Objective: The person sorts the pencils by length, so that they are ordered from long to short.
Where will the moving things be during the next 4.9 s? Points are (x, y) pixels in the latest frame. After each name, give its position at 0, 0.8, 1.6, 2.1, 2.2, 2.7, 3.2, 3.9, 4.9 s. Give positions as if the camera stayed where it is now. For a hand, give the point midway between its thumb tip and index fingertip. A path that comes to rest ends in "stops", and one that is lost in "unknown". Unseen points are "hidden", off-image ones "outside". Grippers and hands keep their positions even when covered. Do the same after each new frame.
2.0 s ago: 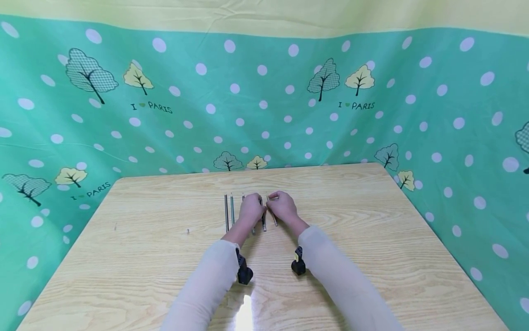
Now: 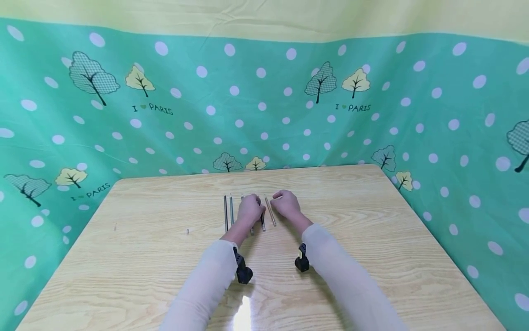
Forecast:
blue-grey striped pencil: hidden (320, 252) (320, 252) (320, 252) (320, 252) (320, 252) (320, 252) (319, 252) (302, 242)
left hand: (258, 205) (260, 203) (268, 206) (280, 214) (284, 218) (302, 235) (308, 243) (313, 245) (301, 239)
right hand: (270, 201) (280, 198) (300, 203) (315, 213) (317, 216) (321, 230) (320, 236) (318, 238) (315, 239)

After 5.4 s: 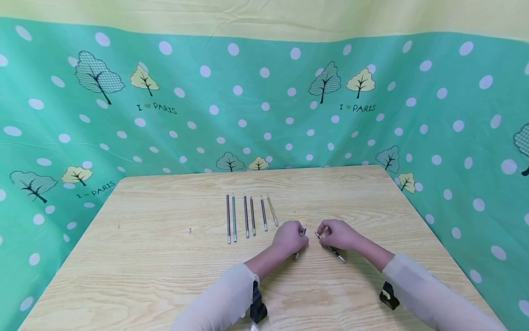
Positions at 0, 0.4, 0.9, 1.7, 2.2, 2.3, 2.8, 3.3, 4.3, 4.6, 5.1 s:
blue-grey striped pencil: (301, 243) (298, 241) (293, 237) (287, 231) (286, 228) (286, 227) (285, 226) (284, 225) (286, 220) (286, 218) (286, 215)
short black pencil: (331, 247) (330, 241) (322, 235) (310, 228) (302, 224) (301, 223) (299, 221) (298, 220) (301, 217) stops
left hand: (301, 239) (299, 235) (293, 228) (285, 221) (283, 218) (282, 218) (282, 217) (280, 215) (281, 210) stops
right hand: (317, 240) (318, 233) (313, 223) (303, 216) (296, 212) (295, 212) (293, 209) (291, 208) (296, 205) stops

